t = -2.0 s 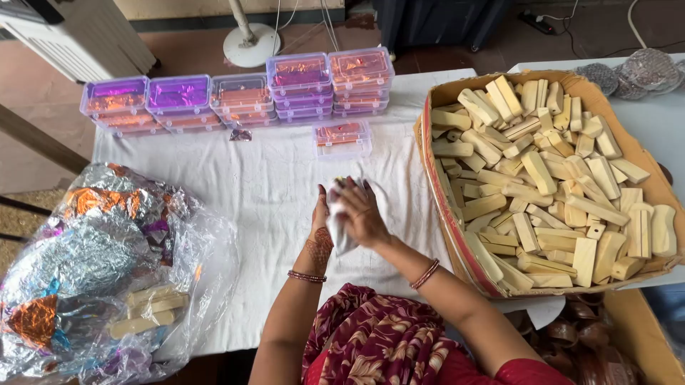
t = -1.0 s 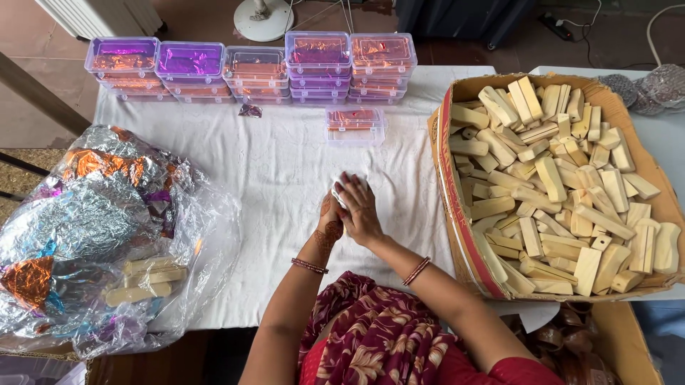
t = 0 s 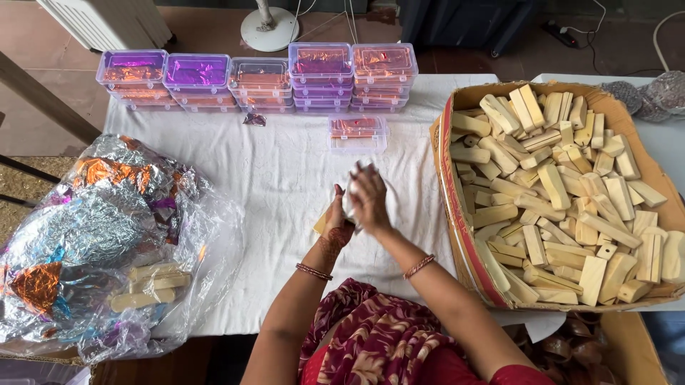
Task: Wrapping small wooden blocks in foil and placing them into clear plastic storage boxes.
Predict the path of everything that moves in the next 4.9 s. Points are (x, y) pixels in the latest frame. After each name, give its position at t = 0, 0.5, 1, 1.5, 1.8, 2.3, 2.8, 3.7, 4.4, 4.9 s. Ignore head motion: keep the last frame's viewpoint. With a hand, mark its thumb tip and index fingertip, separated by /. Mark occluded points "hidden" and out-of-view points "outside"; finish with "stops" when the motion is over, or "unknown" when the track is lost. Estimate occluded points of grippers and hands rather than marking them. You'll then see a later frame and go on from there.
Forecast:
small white wiping cloth: (361, 195) (363, 213) (355, 210) (349, 208) (379, 192) (357, 209) (351, 203) (346, 191) (346, 197) (370, 204)
bunch of pale wooden blocks: (326, 220) (331, 216) (340, 200) (347, 205) (351, 209) (338, 200) hidden hidden hidden (338, 186)
left hand: (334, 190)/(350, 190) (355, 210)/(356, 201) (340, 199)/(341, 192) (340, 200)/(347, 192) (343, 195)/(343, 193) (327, 196)/(337, 188) (339, 199)/(356, 199) (332, 188)/(351, 176) (337, 187)/(354, 179) (322, 179)/(339, 172)
right hand: (349, 196)/(347, 178) (361, 192)/(365, 185) (351, 202)/(347, 190) (349, 199)/(346, 183) (376, 184)/(376, 175) (353, 219)/(361, 197) (342, 189)/(351, 159) (328, 202)/(338, 169) (339, 189)/(350, 163) (369, 189)/(369, 178)

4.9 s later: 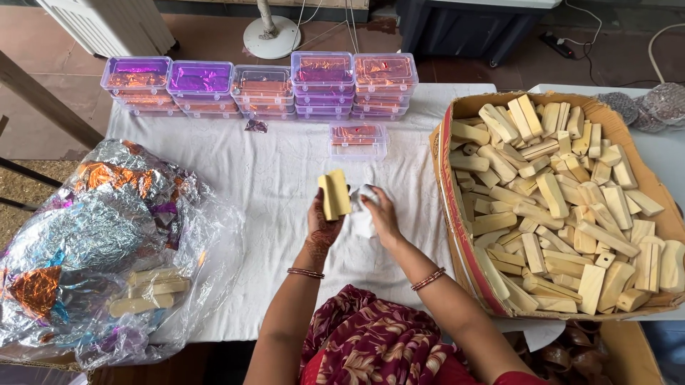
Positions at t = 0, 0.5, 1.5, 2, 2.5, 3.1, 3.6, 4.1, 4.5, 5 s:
small white wiping cloth: (366, 212) (342, 198) (371, 221) (366, 214) (371, 217) (371, 195) (365, 197) (367, 199) (375, 212) (368, 213)
bunch of pale wooden blocks: (334, 195) (340, 202) (349, 216) stops
left hand: (318, 188)/(335, 181) (340, 202)/(346, 192) (351, 234)/(341, 195) (345, 230)/(322, 196) stops
right hand: (365, 198)/(365, 186) (330, 213)/(333, 189) (369, 217)/(358, 209) (363, 212)/(355, 212) (366, 217)/(359, 205) (374, 205)/(365, 200) (361, 207)/(359, 199) (367, 206)/(362, 202) (368, 213)/(367, 204) (359, 210)/(360, 201)

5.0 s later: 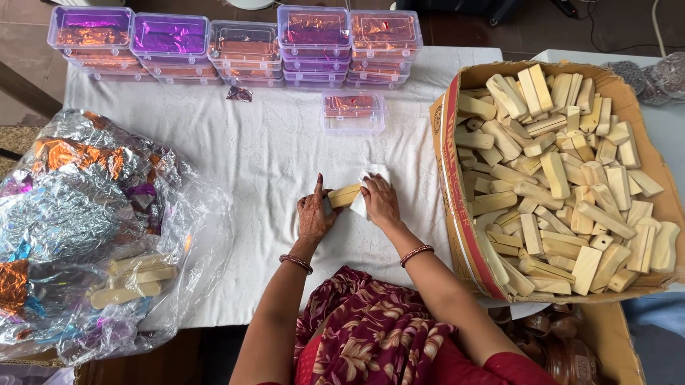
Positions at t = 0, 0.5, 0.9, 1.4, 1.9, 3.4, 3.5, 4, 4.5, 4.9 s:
small white wiping cloth: (368, 192) (373, 182) (366, 194) (360, 194) (343, 197) (365, 202) (360, 198) (362, 189) (366, 187) (368, 183)
bunch of pale wooden blocks: (345, 196) (344, 189) (349, 207) (344, 210) (362, 196) (343, 206) (342, 208) (352, 201) (356, 161) (345, 171)
left hand: (343, 210)/(317, 174) (340, 190)/(337, 179) (341, 195)/(350, 193) (337, 198)/(345, 198) (330, 196)/(341, 199) (332, 194)/(339, 200) (332, 194)/(339, 201) (346, 191)/(354, 188) (344, 172)/(355, 164) (342, 169)/(339, 160)
right hand: (358, 190)/(359, 179) (371, 190)/(369, 176) (369, 180)/(369, 172) (363, 196)/(354, 185) (337, 214)/(333, 204) (355, 201)/(350, 196) (361, 191)/(352, 184) (368, 176)/(369, 164) (363, 190)/(369, 167) (374, 166)/(376, 163)

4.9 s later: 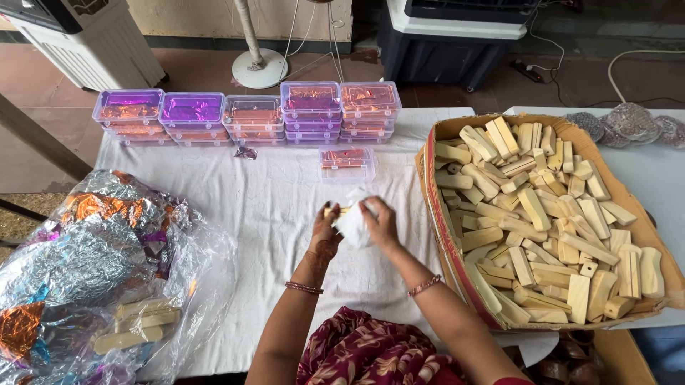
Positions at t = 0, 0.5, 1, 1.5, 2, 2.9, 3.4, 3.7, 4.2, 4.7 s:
small white wiping cloth: (356, 219) (344, 219) (345, 214) (349, 209) (342, 235) (357, 204) (355, 204) (360, 200) (353, 210) (352, 217)
bunch of pale wooden blocks: (337, 212) (335, 207) (333, 203) (336, 204) (339, 206) (351, 227) (348, 229) (340, 230) hidden hidden
left hand: (334, 209)/(332, 203) (325, 213)/(338, 207) (320, 210)/(331, 202) (337, 211)/(354, 210) (335, 211)/(331, 196) (340, 218)/(352, 214) (336, 219)/(349, 215) (331, 220)/(342, 214) (335, 217)/(348, 217) (336, 215)/(354, 212)
right hand: (360, 203)/(363, 201) (353, 214)/(349, 197) (346, 222)/(337, 210) (327, 238)/(328, 212) (354, 222)/(345, 221) (359, 197)/(359, 193) (357, 202)/(358, 194) (343, 223)/(341, 205) (330, 230)/(329, 210) (331, 234)/(330, 213)

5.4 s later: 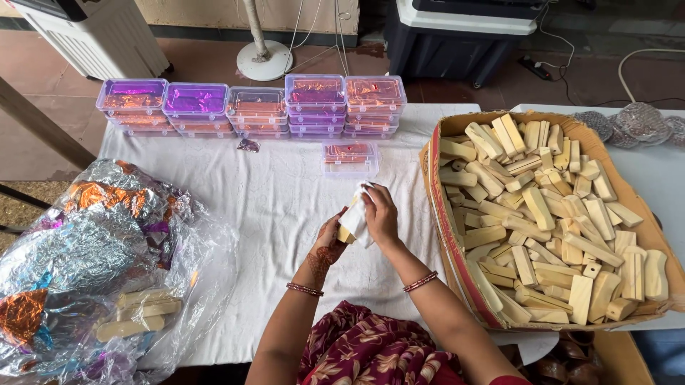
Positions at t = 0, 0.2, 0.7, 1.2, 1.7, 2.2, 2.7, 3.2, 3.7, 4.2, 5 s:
small white wiping cloth: (358, 218) (349, 211) (354, 208) (355, 206) (359, 207) (365, 208) (366, 207) (359, 219) (356, 216) (362, 225) (367, 212)
right hand: (361, 199)/(359, 189) (335, 233)/(333, 210) (338, 225)/(339, 202) (337, 216)/(338, 199) (337, 222)/(339, 204) (340, 225)/(341, 209) (346, 209)/(349, 196) (359, 198)/(360, 189) (341, 222)/(340, 205) (356, 201)/(360, 189) (338, 230)/(343, 203)

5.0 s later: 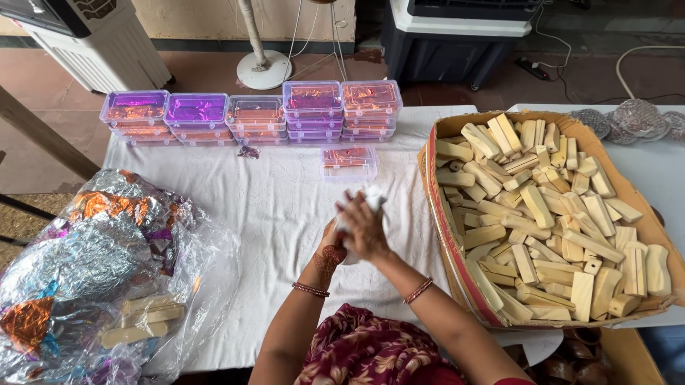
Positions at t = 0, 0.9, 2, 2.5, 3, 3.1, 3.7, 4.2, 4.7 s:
small white wiping cloth: (364, 211) (362, 218) (350, 224) (356, 220) (356, 208) (360, 216) (353, 225) (346, 220) (354, 225)
left hand: (344, 212)/(357, 206) (343, 215)/(355, 211) (337, 218)/(347, 207) (337, 214)/(348, 205) (337, 212)/(355, 212) (339, 213)/(357, 213) (341, 217)/(355, 215) (321, 203)/(349, 203) (338, 212)/(352, 206)
right hand: (335, 229)/(340, 203) (357, 207)/(359, 186) (348, 214)/(357, 193) (350, 210)/(353, 195) (342, 215)/(346, 200) (336, 222)/(342, 205) (339, 220)/(346, 195) (340, 220)/(343, 203) (348, 216)/(357, 190)

